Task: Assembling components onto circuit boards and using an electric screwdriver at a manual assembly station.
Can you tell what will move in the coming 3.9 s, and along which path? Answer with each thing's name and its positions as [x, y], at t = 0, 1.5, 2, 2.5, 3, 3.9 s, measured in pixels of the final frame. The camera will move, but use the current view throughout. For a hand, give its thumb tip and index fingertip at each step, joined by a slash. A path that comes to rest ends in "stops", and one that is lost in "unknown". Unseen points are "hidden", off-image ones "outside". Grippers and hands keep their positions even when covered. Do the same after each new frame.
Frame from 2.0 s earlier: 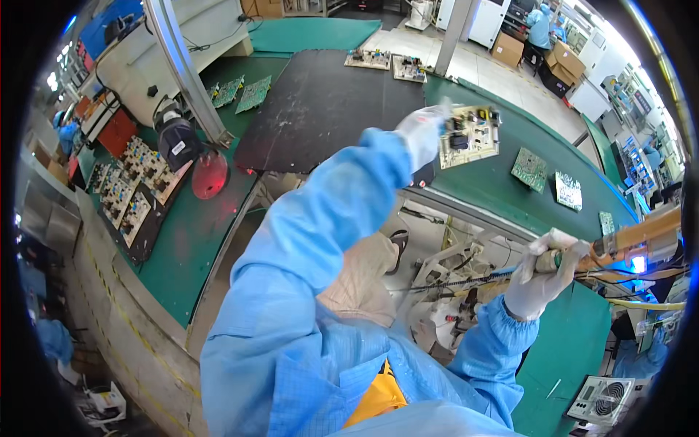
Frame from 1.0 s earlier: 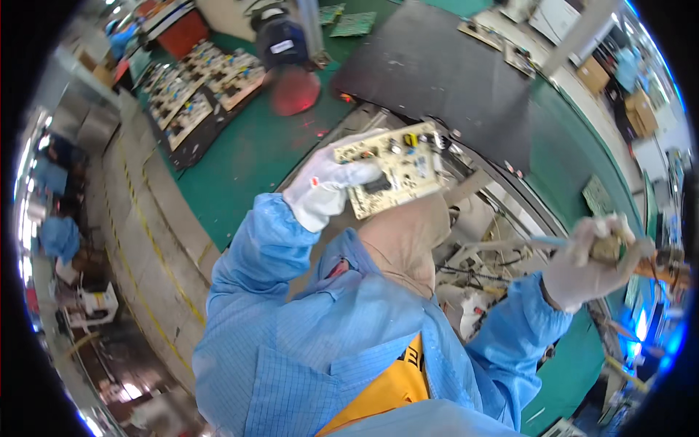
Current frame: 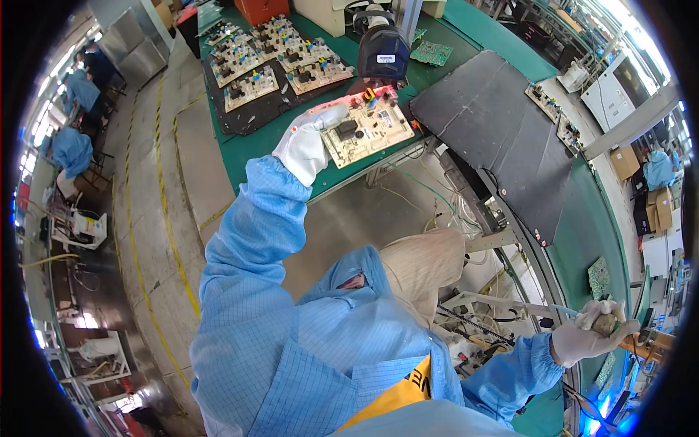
cream and green circuit board: [366, 127] [533, 288] [545, 283] [537, 295] [534, 293] [519, 294]
orange dispenser with blue nozzle: [607, 326] [609, 304] stops
left hand: [334, 107]/[348, 106] [517, 270]/[528, 242] [520, 284]/[532, 252] [516, 303]/[532, 265] [518, 297]/[531, 266] [514, 285]/[519, 263]
right hand: [631, 330]/[613, 311] [634, 312]/[623, 279] [636, 312]/[627, 273] [637, 311]/[623, 272] [633, 322]/[624, 287] [632, 303]/[625, 268]

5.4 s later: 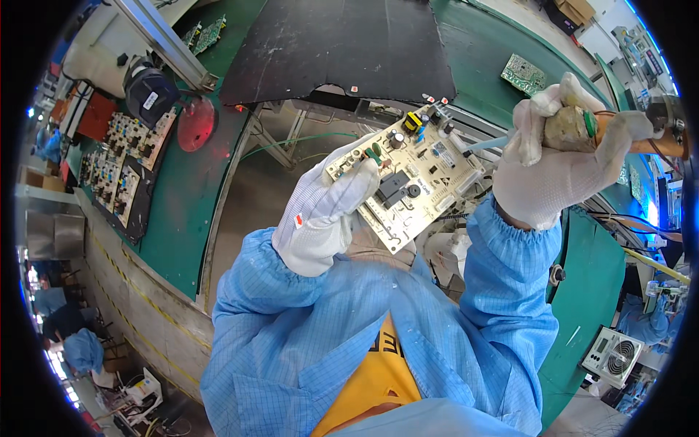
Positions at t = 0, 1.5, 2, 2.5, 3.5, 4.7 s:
cream and green circuit board: [406, 177] [250, 25] [212, 40] stops
cream and green circuit board: [523, 74] [523, 74] [523, 74] [523, 45] [195, 162] [204, 122]
orange dispenser with blue nozzle: [575, 129] [599, 152] [598, 163] [602, 183] [604, 157] [601, 154]
left hand: [365, 165]/[379, 143] [239, 42]/[239, 36] [430, 26]/outside [517, 42]/[519, 42] [195, 174]/[200, 156] [211, 121]/[228, 86]
right hand: [627, 139]/[584, 80] [636, 150]/[596, 124] [639, 177]/[598, 129] [640, 195]/[602, 151] [640, 154]/[602, 139] [640, 153]/[612, 126]

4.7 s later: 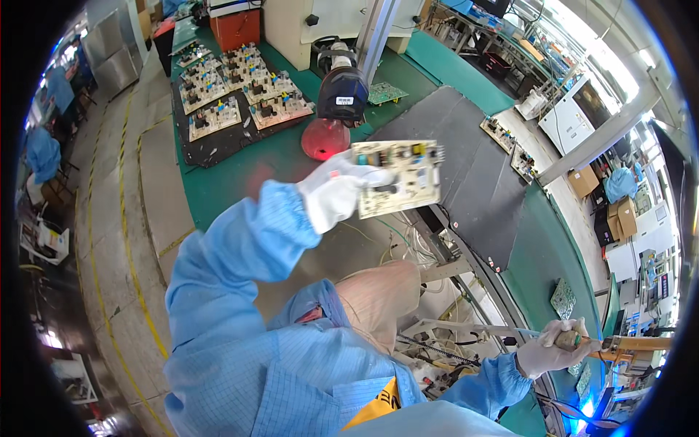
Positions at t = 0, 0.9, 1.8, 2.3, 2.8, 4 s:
cream and green circuit board: [398, 177] [399, 98] [383, 90] stops
cream and green circuit board: [498, 133] [498, 133] [496, 145] [493, 174] [465, 199] [344, 196]
orange dispenser with blue nozzle: [570, 341] [571, 346] [584, 341] [573, 349] [561, 387] [561, 387]
left hand: [395, 177]/[409, 159] [396, 103]/[398, 98] [489, 129]/[486, 123] [479, 163]/[476, 150] [446, 187]/[444, 176] [334, 196]/[343, 187]
right hand: [595, 347]/[586, 327] [592, 354]/[579, 332] [593, 356]/[592, 330] [593, 363]/[581, 334] [578, 375]/[590, 376] [364, 270]/[356, 273]

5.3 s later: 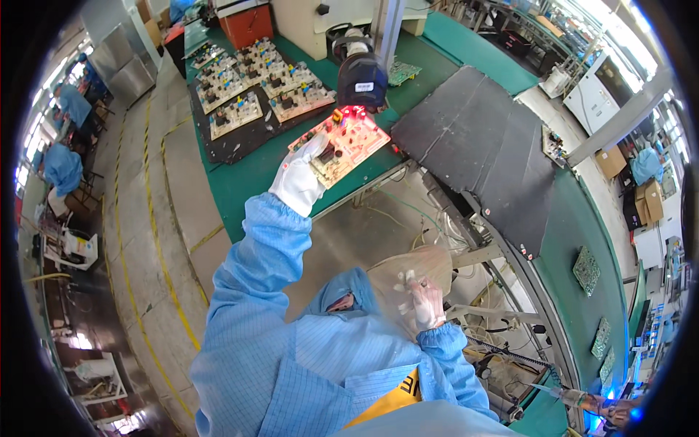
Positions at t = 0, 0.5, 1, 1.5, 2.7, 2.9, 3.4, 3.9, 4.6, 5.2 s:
cream and green circuit board: [341, 145] [482, 163] [452, 64] [409, 73] stops
cream and green circuit board: [554, 145] [554, 145] [554, 145] [554, 145] [567, 194] [530, 243] [431, 303] [370, 189] [343, 163] [346, 142]
left hand: [318, 137]/[332, 134] [478, 164]/[488, 160] [447, 76]/[442, 60] [455, 74]/[454, 67] [551, 227]/[559, 215] [496, 291]/[510, 282] [437, 295]/[451, 262] [354, 176]/[355, 159] [323, 154]/[324, 144] [310, 129]/[320, 123]
right hand: [410, 280]/[401, 278] [432, 295]/[434, 290] [442, 299]/[446, 301] [439, 295]/[441, 295] [509, 288]/[510, 279] [512, 284]/[527, 263] [455, 307]/[448, 296] [463, 278]/[452, 265] [451, 278]/[440, 276] [452, 284]/[444, 282]

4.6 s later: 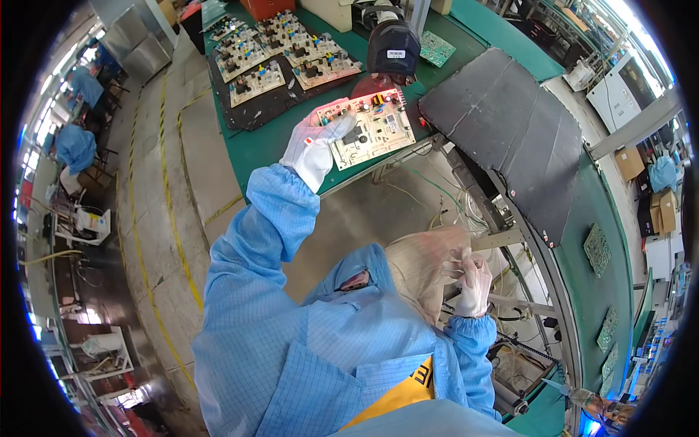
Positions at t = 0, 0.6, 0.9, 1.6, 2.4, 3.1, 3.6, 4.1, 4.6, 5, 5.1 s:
cream and green circuit board: [368, 128] [371, 107] [403, 151] [445, 179] [466, 73] [431, 59] hidden hidden [436, 51] stops
black foam mat: [508, 133] [508, 133] [508, 133] [508, 133] [534, 175] [547, 207] [553, 186] [594, 383] hidden outside outside
left hand: [348, 119]/[348, 109] [335, 94]/[344, 89] [383, 131]/[395, 125] [419, 154]/[430, 149] [469, 79]/[450, 53] [460, 85]/[463, 68] [435, 101]/[444, 96] [522, 126]/[599, 136] [573, 346]/[569, 348] [573, 309]/[566, 317] [568, 291]/[563, 299]
right hand: [471, 252]/[459, 251] [471, 259]/[462, 257] [470, 260]/[458, 259] [546, 215]/[514, 205] [549, 255]/[521, 255] [522, 317]/[538, 300] [493, 324]/[494, 316] outside outside outside outside

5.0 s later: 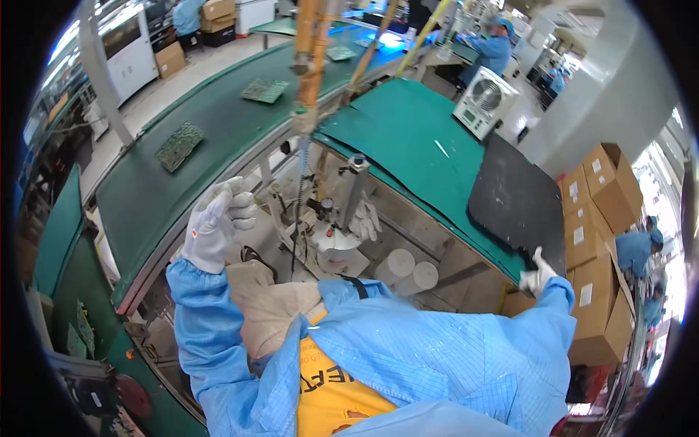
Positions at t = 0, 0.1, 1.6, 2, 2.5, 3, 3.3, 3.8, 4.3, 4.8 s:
cream and green circuit board: [179, 146] [179, 146] [136, 157] [120, 253] [150, 407] [154, 418] [156, 417] [101, 343] [84, 301] [85, 306]
orange dispenser with blue nozzle: [305, 119] [305, 119] [289, 119] [283, 113] [261, 110] [253, 112] [258, 111] [270, 102] [335, 99] [335, 99]
black foam mat: [519, 202] [500, 196] [426, 149] stops
left hand: [222, 192]/[240, 186] [213, 197]/[227, 191] [143, 170]/[138, 165] [111, 279]/[107, 269] [156, 418]/[145, 407] [159, 430]/[148, 421] [161, 430]/[151, 418] [105, 338]/[93, 331] [104, 312]/[90, 304] [118, 261]/[94, 253]
right hand: [534, 252]/[523, 270] [525, 250]/[523, 276] [305, 91]/[275, 87] [295, 68]/[266, 71] [260, 73]/[238, 69] [247, 76]/[232, 70] [255, 73]/[238, 72] [273, 64]/[244, 63] [304, 90]/[278, 90] [288, 95]/[268, 89]

